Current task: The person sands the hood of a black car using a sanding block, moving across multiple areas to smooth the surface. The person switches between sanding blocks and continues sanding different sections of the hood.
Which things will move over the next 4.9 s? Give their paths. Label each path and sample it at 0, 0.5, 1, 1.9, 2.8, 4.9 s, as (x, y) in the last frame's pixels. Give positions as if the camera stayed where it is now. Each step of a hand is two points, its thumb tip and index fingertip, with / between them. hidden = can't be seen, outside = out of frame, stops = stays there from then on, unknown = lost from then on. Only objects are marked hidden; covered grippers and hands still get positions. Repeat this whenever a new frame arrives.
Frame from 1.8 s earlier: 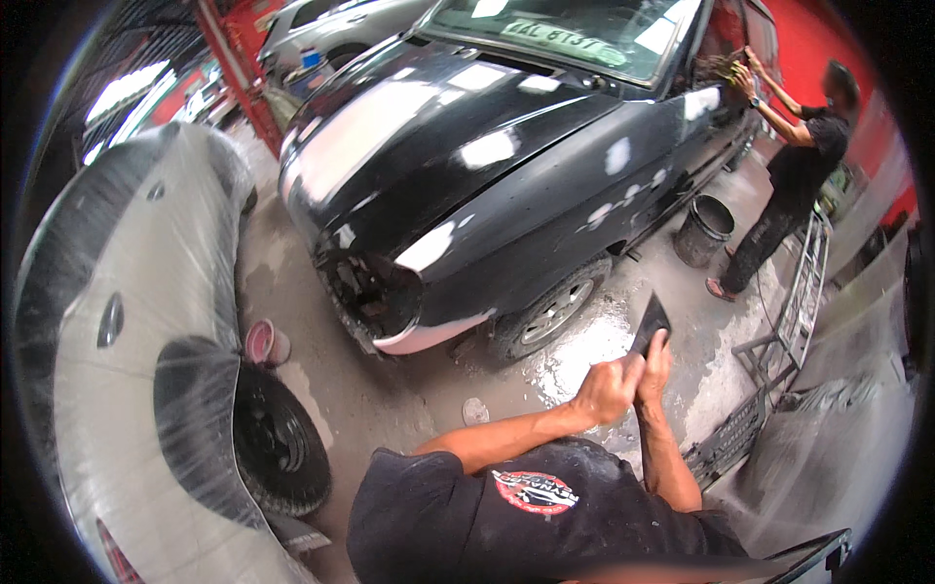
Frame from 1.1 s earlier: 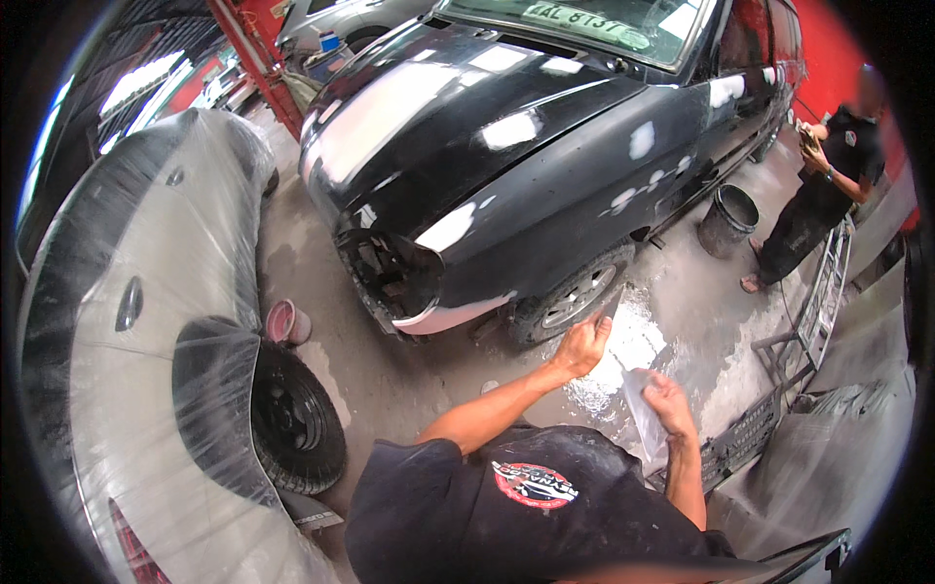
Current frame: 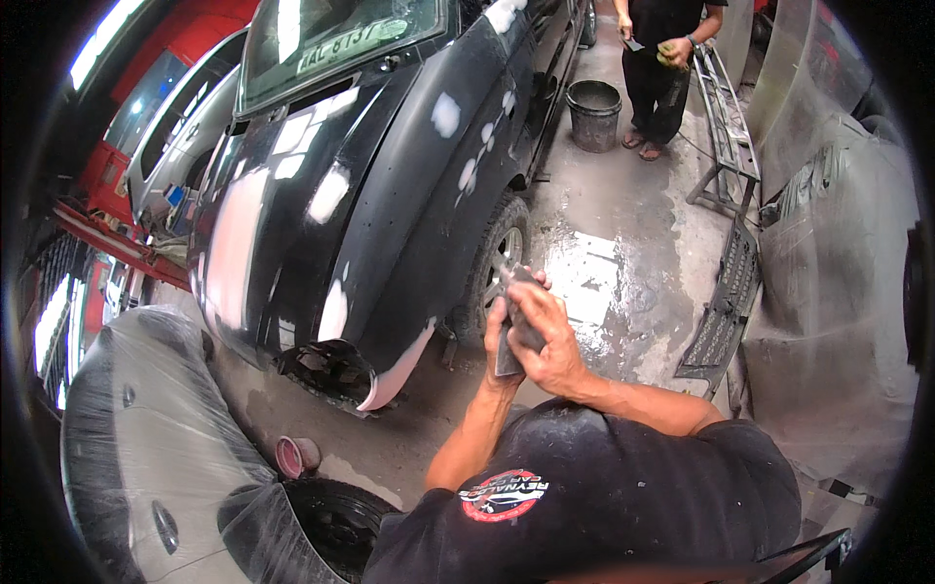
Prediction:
gray rectangular metal spreader: (508, 333) (513, 312) (558, 262) (486, 343) (493, 359) (527, 345)
dark rectangular metal spreader: (526, 314) hidden hidden (538, 324) (520, 356) (524, 377)
left hand: (491, 302)/(528, 276) (496, 308)/(499, 303) (534, 243)/(567, 243) (483, 354)/(488, 318) (503, 360)/(504, 374) (514, 345)/(530, 356)
right hand: (511, 337)/(513, 288) (550, 296)/(551, 268) (542, 312)/(551, 278) (555, 322)/(542, 326) (514, 385)/(509, 365) (536, 352)/(569, 322)

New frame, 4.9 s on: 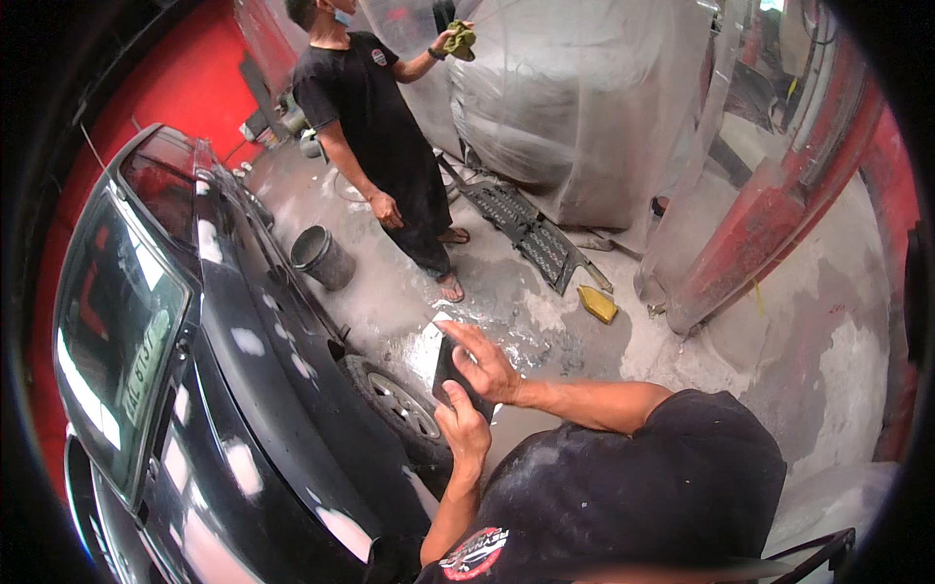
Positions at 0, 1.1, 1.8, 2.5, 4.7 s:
gray rectangular metal spreader: (447, 374) (445, 373) (449, 471) hidden hidden
dark rectangular metal spreader: (470, 383) (468, 445) (452, 409) (518, 523) outside
left hand: (440, 380)/(461, 379) (423, 366)/(449, 338) (449, 487)/(445, 478) (640, 547)/(631, 539) unknown
right hand: (451, 361)/(441, 328) (498, 444)/(451, 431) (441, 414)/(431, 412) (529, 520)/(517, 529) outside

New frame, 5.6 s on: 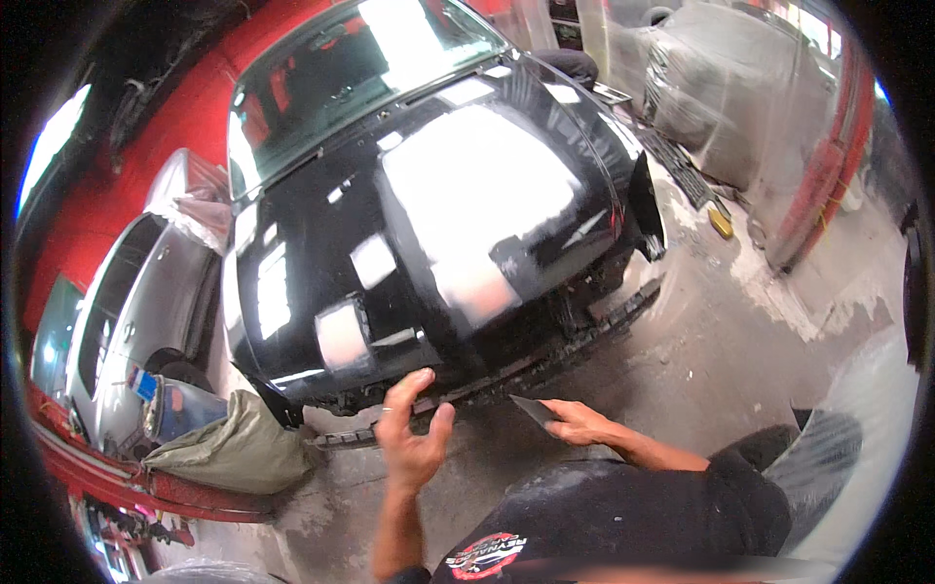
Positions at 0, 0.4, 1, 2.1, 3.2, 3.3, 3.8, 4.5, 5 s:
gray rectangular metal spreader: hidden hidden (564, 399) (553, 349) (580, 346) (576, 362) (595, 370) (608, 387) (590, 366)
dark rectangular metal spreader: (539, 416) (591, 375) (611, 403) (590, 399) (641, 394) (650, 396) (615, 363) (625, 352) (599, 359)
left hand: (448, 422)/(424, 392) (538, 495)/(538, 492) (549, 392)/(560, 388) (543, 367)/(549, 333) (588, 357)/(573, 347) (573, 360)/(568, 360) (584, 355)/(589, 345) (588, 370)/(590, 362) (553, 360)/(585, 347)
right hand: (550, 426)/(535, 403) (595, 380)/(580, 371) (598, 390)/(583, 392) (599, 413)/(578, 380) (617, 378)/(602, 380) (637, 379)/(621, 372) (622, 373)/(619, 346) (619, 334)/(613, 316) (596, 386)/(590, 349)

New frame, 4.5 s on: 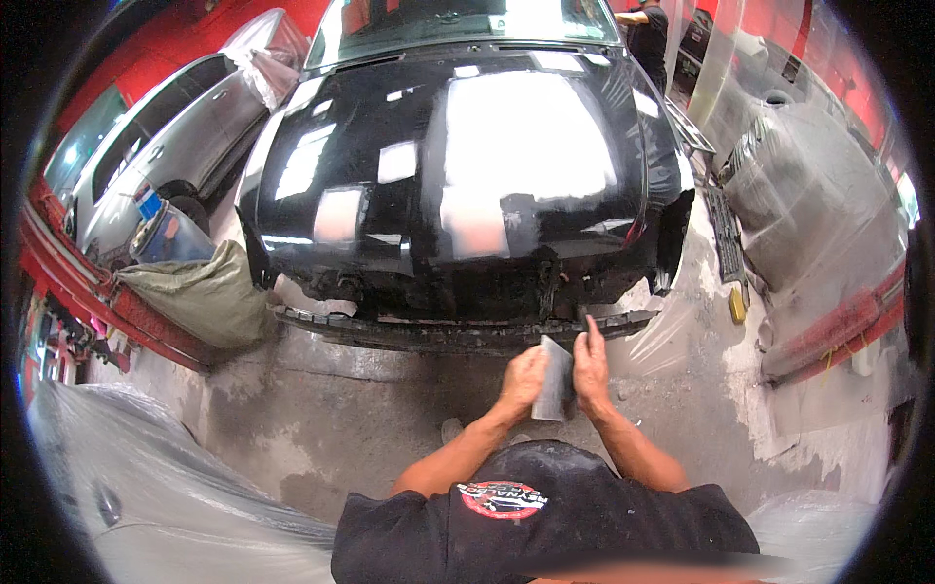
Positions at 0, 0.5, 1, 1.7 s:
gray rectangular metal spreader: (552, 380) (544, 348) (559, 357) (517, 329)
dark rectangular metal spreader: (583, 355) (554, 344) (586, 312) (559, 423)
left hand: (541, 353)/(547, 348) (512, 324)/(549, 330) (562, 352)/(563, 354) (516, 321)/(517, 337)
right hand: (585, 334)/(589, 317) (539, 367)/(550, 330) (578, 327)/(586, 310) (555, 391)/(550, 378)

